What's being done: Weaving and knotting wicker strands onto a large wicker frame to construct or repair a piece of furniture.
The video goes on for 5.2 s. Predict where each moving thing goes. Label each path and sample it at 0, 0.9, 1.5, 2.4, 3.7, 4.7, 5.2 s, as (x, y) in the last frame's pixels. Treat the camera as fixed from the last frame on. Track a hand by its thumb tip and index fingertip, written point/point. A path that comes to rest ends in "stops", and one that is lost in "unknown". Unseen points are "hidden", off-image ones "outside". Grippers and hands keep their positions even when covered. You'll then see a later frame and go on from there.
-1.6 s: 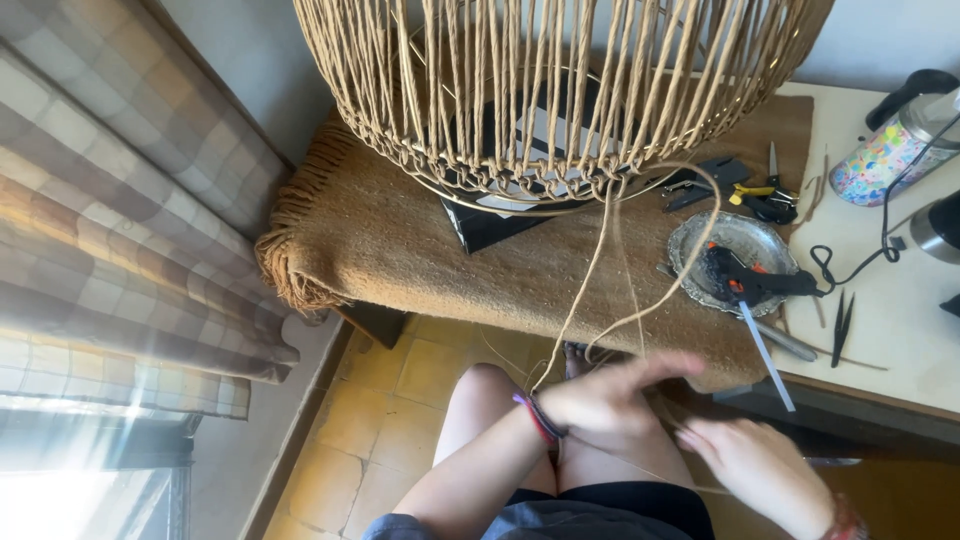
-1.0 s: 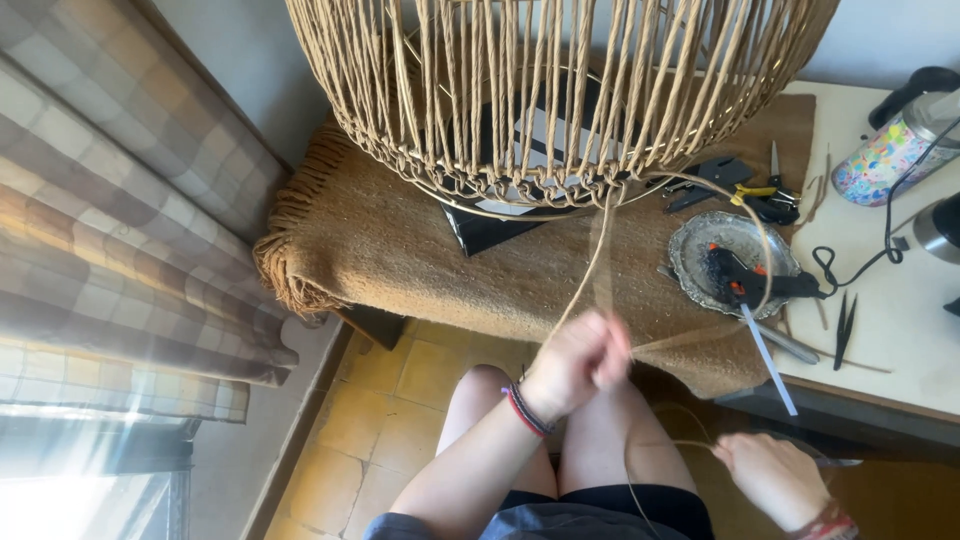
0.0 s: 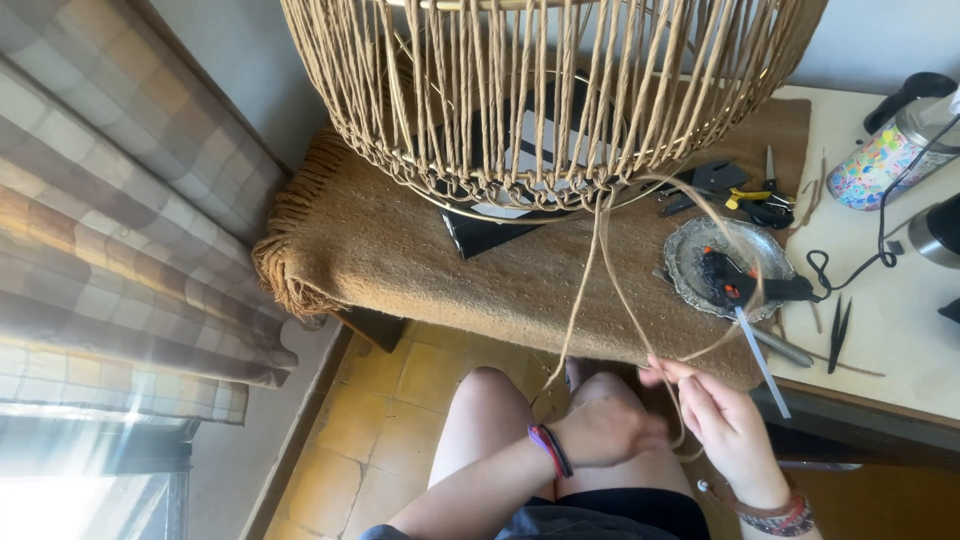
long wicker strand: (648, 348) (649, 345) (599, 364) (712, 356) (626, 270) (557, 287) (640, 290)
left hand: (668, 443)/(643, 445) (653, 445)/(644, 448) (629, 426)/(684, 386) (630, 393)/(664, 332) (616, 327)/(602, 309) (617, 297)/(627, 312) (612, 295)/(622, 312)
right hand: (686, 381)/(657, 356) (675, 381)/(641, 359) (657, 437)/(657, 453) (670, 408)/(662, 415) (661, 390)/(650, 366) (663, 342)/(710, 278) (687, 398)/(720, 330)

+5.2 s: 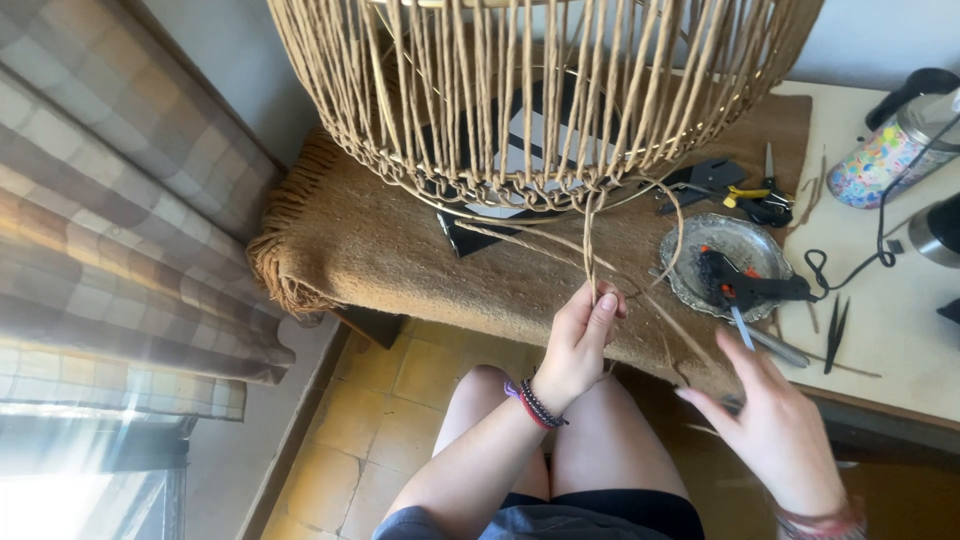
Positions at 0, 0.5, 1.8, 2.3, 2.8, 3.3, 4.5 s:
long wicker strand: (638, 293) (647, 276) (610, 209) (618, 192) (612, 210) (630, 216) (530, 296)
large woven wicker frame: (543, 87) (543, 87) (543, 87) (543, 87) (543, 87) (543, 87) (543, 67)
left hand: (610, 297)/(619, 314) (602, 295)/(612, 313) (574, 255)/(580, 279) (592, 218)/(616, 229) (599, 260)/(593, 219) (616, 257)/(626, 218) (440, 200)/(484, 212)
right hand: (684, 401)/(719, 333) (703, 434)/(707, 447) (673, 207)/(652, 218) (623, 238)/(613, 220) (628, 209)/(625, 210) (631, 197)/(640, 203) (646, 250)/(622, 243)

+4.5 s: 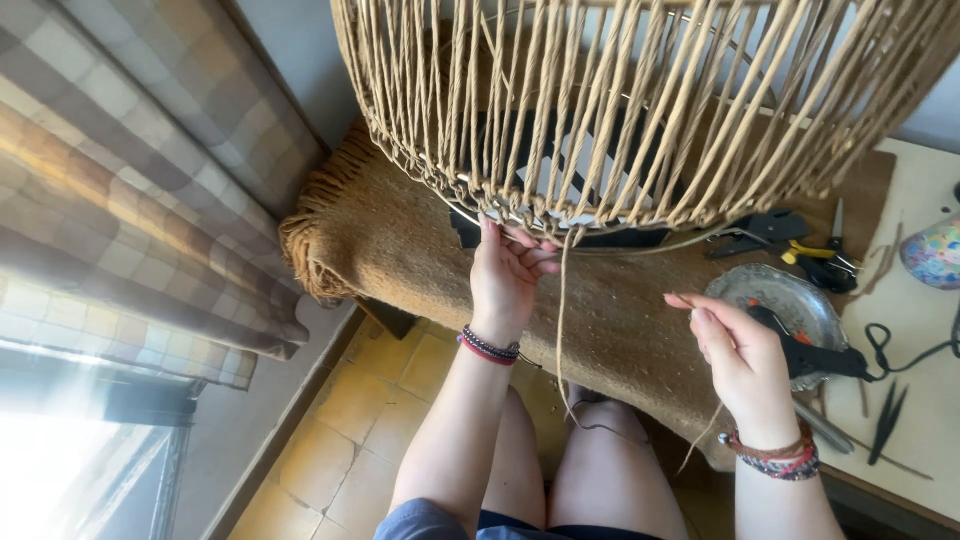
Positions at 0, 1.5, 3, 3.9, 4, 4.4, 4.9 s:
long wicker strand: (564, 337) (579, 396) (704, 391) (567, 351) (621, 430) (598, 369) (596, 371)
large woven wicker frame: (622, 102) (606, 126) stops
left hand: (484, 221)/(528, 242) (541, 294)/(559, 323) (543, 360)/(584, 352) (548, 383)/(563, 421) (565, 536)/(622, 533) (574, 418)/(589, 445) (571, 420)/(594, 445)
right hand: (701, 314)/(673, 299) (559, 267)/(577, 278) (619, 494)/(632, 516) (654, 534)/outside (649, 495)/(630, 474) (645, 510)/(635, 490) (639, 491)/(623, 467)

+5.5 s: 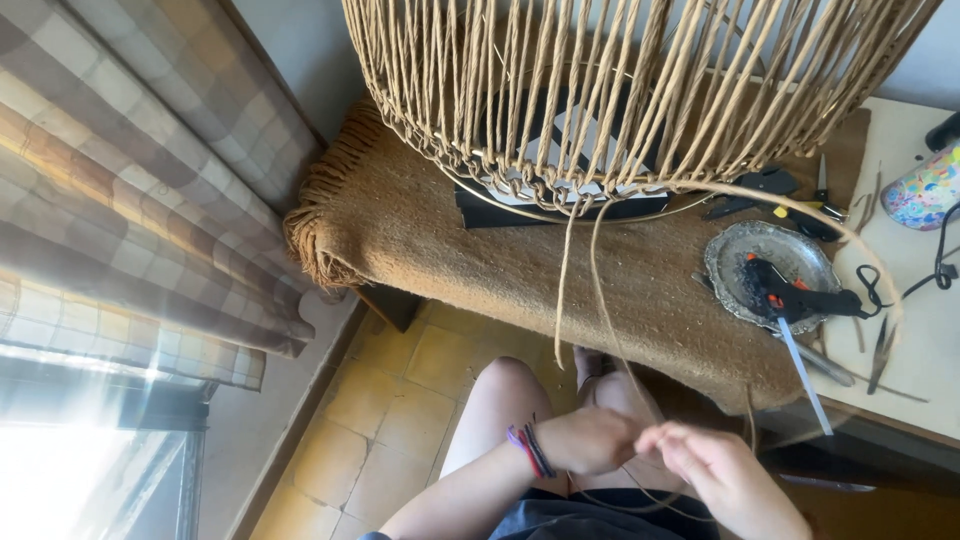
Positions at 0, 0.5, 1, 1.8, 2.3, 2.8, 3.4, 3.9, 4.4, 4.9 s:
long wicker strand: (630, 375) (599, 390) (631, 371) (633, 358) (611, 361) (636, 362) (612, 356) (658, 380) (674, 378) (704, 361)
left hand: (637, 449)/(627, 456) (623, 436)/(664, 416) (642, 424)/(687, 412) (654, 406)/(640, 437) (589, 363)/(597, 318) (585, 239)/(606, 235) (625, 422)/(625, 407) (636, 446)/(624, 466) (457, 304)/(479, 277) (616, 299)/(583, 222)
right hand: (664, 447)/(640, 459) (642, 484)/(635, 494) (669, 484)/(692, 501) (662, 404)/(637, 366) (610, 347)/(592, 311) (638, 348)/(615, 321) (629, 379)/(619, 403) (671, 412)/(642, 395) (665, 400)/(639, 409) (705, 363)/(679, 371)

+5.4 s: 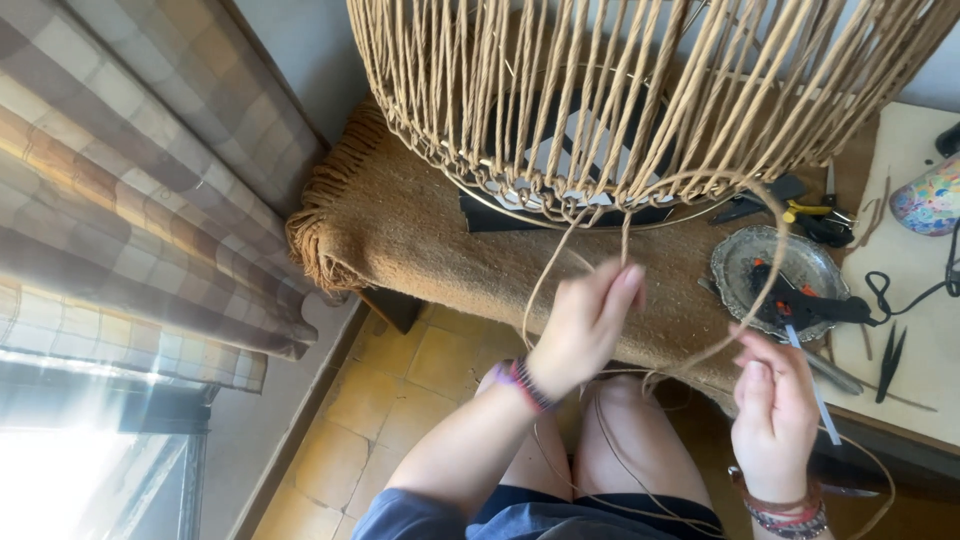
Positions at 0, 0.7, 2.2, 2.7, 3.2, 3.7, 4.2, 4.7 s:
long wicker strand: (713, 345) (614, 348) (593, 252) (617, 228) (622, 237) (605, 310) (602, 318) (610, 319)
left hand: (634, 273)/(633, 309) (602, 434)/(571, 450) (590, 298)/(598, 307) (590, 270)/(600, 239) (601, 276)/(610, 247) (601, 233)/(633, 223) (634, 231)/(651, 253) (626, 259)/(612, 233)
right hand: (759, 364)/(739, 333) (624, 394)/(599, 405) (629, 235)/(618, 235) (638, 220)/(639, 223) (637, 208)/(641, 221) (740, 247)/(722, 211) (690, 206)/(689, 208) (646, 228)/(661, 224)

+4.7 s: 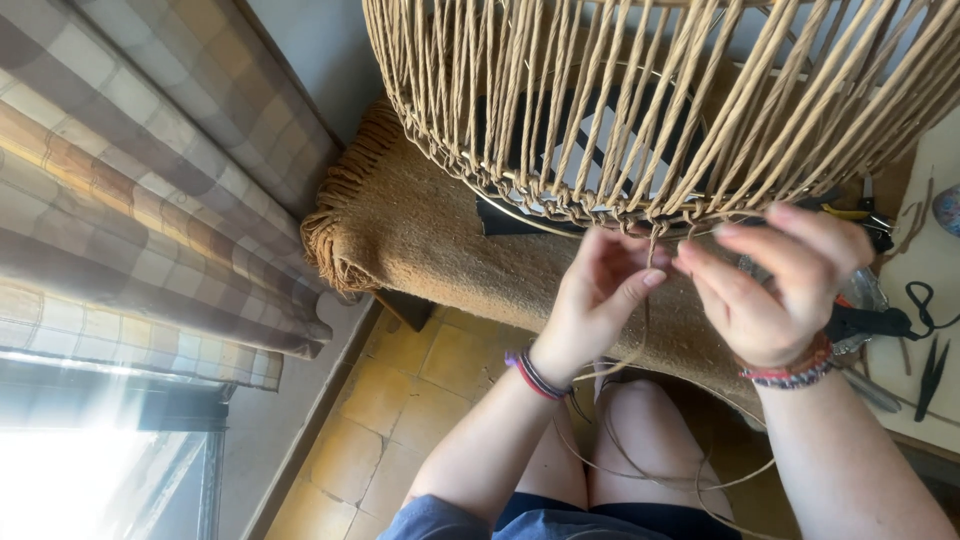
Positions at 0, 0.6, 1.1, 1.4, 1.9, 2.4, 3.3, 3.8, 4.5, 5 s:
long wicker strand: (638, 345) (701, 378) (708, 411) (742, 425) (688, 416) (709, 431) (778, 415) (861, 436) (635, 331) (667, 385)
left hand: (655, 281)/(640, 252) (699, 445)/(684, 471) (722, 503)/(707, 528) (665, 361)/(716, 343) (680, 419)/(718, 392) (693, 443)/(759, 418) (637, 331)/(654, 348) (641, 318)/(657, 339) (639, 380)/(672, 309) (671, 446)/(669, 449)
right hand: (679, 251)/(695, 247) (742, 401)/(705, 377) (734, 441)/(688, 420) (744, 446)/(722, 459) (707, 449)/(710, 468) (723, 489)/(717, 509) (827, 427)/(813, 410) (813, 517)/outside (656, 372)/(650, 378) (680, 455)/(670, 465)

